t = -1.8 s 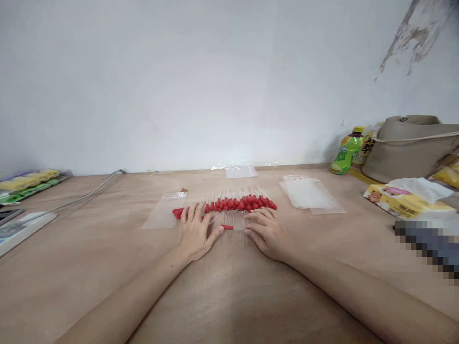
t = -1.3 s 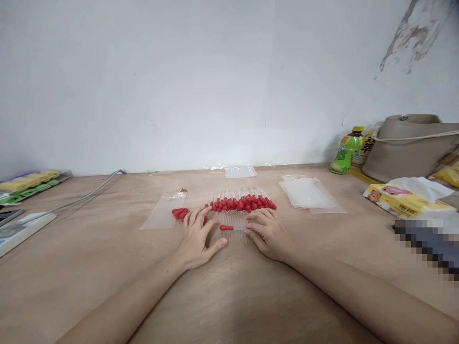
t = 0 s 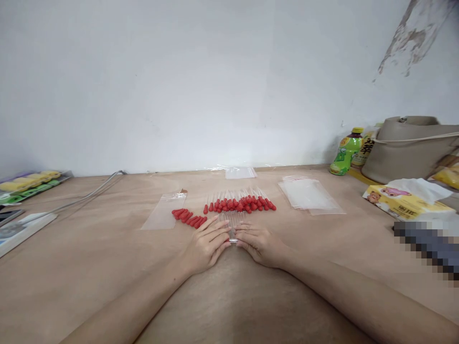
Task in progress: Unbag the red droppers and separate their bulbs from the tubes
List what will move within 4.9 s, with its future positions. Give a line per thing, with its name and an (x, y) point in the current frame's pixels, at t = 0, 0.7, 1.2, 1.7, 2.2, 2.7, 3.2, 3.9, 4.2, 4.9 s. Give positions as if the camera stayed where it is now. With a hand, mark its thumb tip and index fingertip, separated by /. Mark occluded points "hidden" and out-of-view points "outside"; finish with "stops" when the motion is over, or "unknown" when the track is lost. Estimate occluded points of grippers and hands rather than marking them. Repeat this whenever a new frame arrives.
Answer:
red dropper bulb: (227, 243) (227, 245) (227, 248) (173, 201) (175, 208) (176, 209) (176, 209) hidden hidden hidden
clear dropper tube: (235, 242) (236, 247) (238, 248) (245, 218) (245, 218) hidden hidden hidden hidden hidden
row of clear tubes: (232, 225) (232, 225) (232, 225) (232, 225) (232, 225) (226, 231) (220, 231) (231, 228) (229, 229) (225, 223)
left hand: (227, 243)/(234, 239) (227, 246)/(232, 246) (228, 251)/(232, 249) (174, 202)/(175, 198) (175, 203)/(176, 204) (229, 253)/(220, 234) (215, 239)/(212, 233) (208, 205)/(201, 211) (206, 204)/(198, 212) (203, 221)/(202, 223)
right hand: (239, 244)/(232, 242) (242, 248)/(237, 246) (250, 250)/(240, 247) (256, 226)/(248, 216) (257, 226)/(247, 216) (232, 225)/(228, 224) (209, 238)/(217, 231) (252, 224)/(260, 233) (247, 228)/(253, 238) (242, 223)/(237, 226)

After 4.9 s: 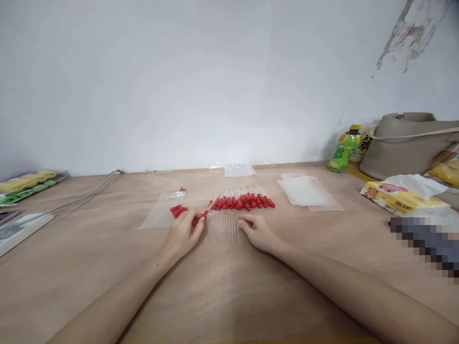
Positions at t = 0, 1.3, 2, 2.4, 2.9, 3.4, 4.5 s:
red dropper bulb: (203, 216) hidden (228, 242) (228, 244) (226, 247) (172, 200) hidden
clear dropper tube: (213, 203) (236, 236) (235, 242) (237, 244) (235, 246) (242, 214) hidden
left hand: (202, 219)/(201, 222) (229, 239)/(234, 232) (229, 243)/(232, 243) (230, 246)/(232, 243) (229, 250)/(233, 247) (172, 201)/(175, 199) (200, 202)/(198, 204)
right hand: (241, 220)/(236, 224) (239, 240)/(233, 233) (244, 244)/(238, 240) (250, 245)/(240, 240) (251, 248)/(238, 243) (252, 216)/(246, 211) (235, 242)/(233, 222)

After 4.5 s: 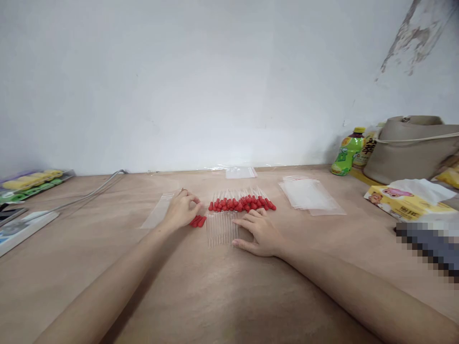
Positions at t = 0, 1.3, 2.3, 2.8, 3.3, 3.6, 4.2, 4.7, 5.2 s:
red dropper bulb: (211, 207) (228, 233) (231, 242) (229, 244) (193, 204) (179, 204) (176, 209) hidden hidden
clear dropper tube: hidden (240, 232) (236, 242) (237, 243) (246, 216) (250, 214) hidden hidden hidden
left hand: (201, 203)/(199, 205) (229, 236)/(231, 232) (231, 246)/(237, 244) (229, 247)/(235, 245) (192, 209)/(197, 200) (182, 206)/(178, 198) (186, 204)/(185, 207) (233, 207)/(227, 202) (219, 209)/(219, 207)
right hand: (234, 244)/(233, 224) (245, 235)/(241, 227) (242, 245)/(239, 244) (244, 245)/(238, 242) (257, 223)/(250, 215) (258, 219)/(254, 218) (243, 231)/(243, 225) (241, 242)/(238, 225) (247, 227)/(245, 209)

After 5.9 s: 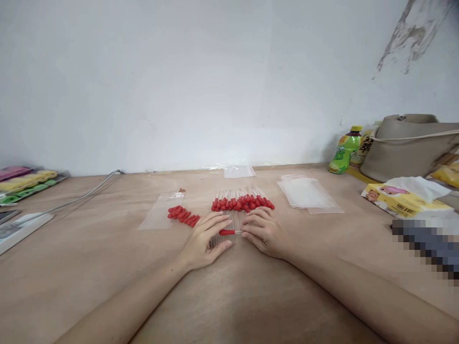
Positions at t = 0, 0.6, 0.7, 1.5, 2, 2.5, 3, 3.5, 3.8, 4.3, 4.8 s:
red dropper bulb: (227, 232) (228, 237) (229, 238) (231, 244) (200, 211) (184, 214) hidden hidden hidden hidden hidden
clear dropper tube: (240, 232) (237, 237) (238, 239) (239, 244) (245, 220) (245, 214) hidden hidden hidden hidden hidden
red dropper bulb: hidden hidden hidden (214, 207) (214, 207) (214, 207) (214, 207) (215, 203) (216, 201) (216, 223) (224, 233)
clear dropper tube: hidden hidden hidden hidden hidden hidden hidden hidden hidden (237, 217) (238, 231)
left hand: (229, 242)/(233, 224) (233, 242)/(240, 238) (232, 243)/(239, 240) (229, 247)/(236, 244) (197, 215)/(202, 208) (191, 215)/(187, 215) (212, 214)/(211, 210) (226, 200)/(220, 202) (221, 196)/(216, 201) (211, 227)/(209, 226) (219, 234)/(218, 234)
right hand: (243, 234)/(241, 232) (242, 241)/(237, 241) (243, 243)/(238, 243) (249, 245)/(240, 242) (255, 224)/(247, 216) (252, 221)/(247, 221) (238, 244)/(239, 219) (246, 224)/(244, 225) (243, 227)/(241, 230) (255, 209)/(251, 210) (246, 234)/(241, 230)

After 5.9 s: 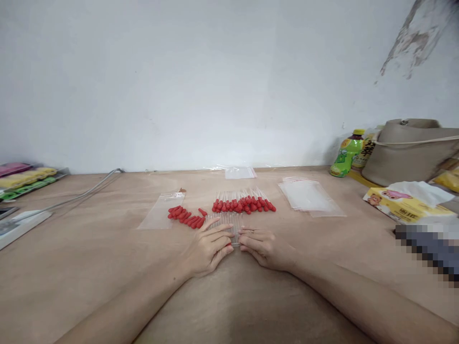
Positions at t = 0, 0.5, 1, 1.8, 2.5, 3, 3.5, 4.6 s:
red dropper bulb: (231, 246) (228, 248) (195, 211) hidden hidden hidden hidden hidden
clear dropper tube: (237, 245) (237, 248) (251, 217) (245, 229) hidden hidden hidden hidden
left hand: (231, 246)/(235, 247) (229, 250)/(234, 252) (193, 216)/(199, 206) (201, 210)/(195, 214) (202, 206)/(196, 211) (192, 211)/(183, 214) (205, 205)/(201, 205) (204, 211)/(202, 214)
right hand: (244, 248)/(237, 249) (248, 250)/(240, 247) (263, 221)/(255, 215) (248, 234)/(246, 225) (246, 244)/(242, 226) (246, 243)/(242, 226) (246, 243)/(242, 227) (251, 230)/(250, 207)

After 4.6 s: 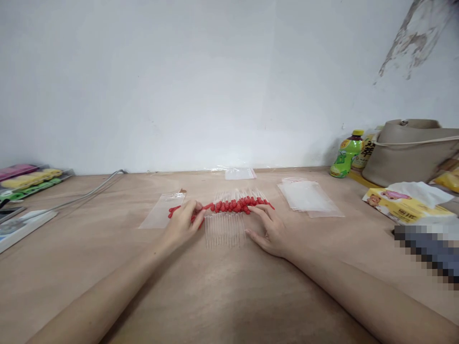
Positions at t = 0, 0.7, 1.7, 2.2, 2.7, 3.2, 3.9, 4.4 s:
red dropper bulb: (207, 207) (223, 235) (230, 243) (230, 247) (229, 247) (227, 248) (206, 232) (189, 216)
clear dropper tube: (222, 201) (236, 234) (235, 243) (236, 247) (235, 247) (236, 249) (249, 223) (252, 221)
left hand: (204, 211)/(202, 213) (227, 239)/(232, 224) (230, 247)/(234, 245) (229, 248)/(233, 250) (228, 251)/(234, 250) (227, 251)/(233, 253) (206, 233)/(210, 231) (190, 218)/(191, 215)
right hand: (250, 229)/(249, 207) (244, 237)/(239, 231) (241, 247)/(237, 247) (240, 249)/(237, 247) (241, 252)/(237, 248) (244, 251)/(239, 247) (260, 228)/(255, 224) (258, 225)/(251, 222)

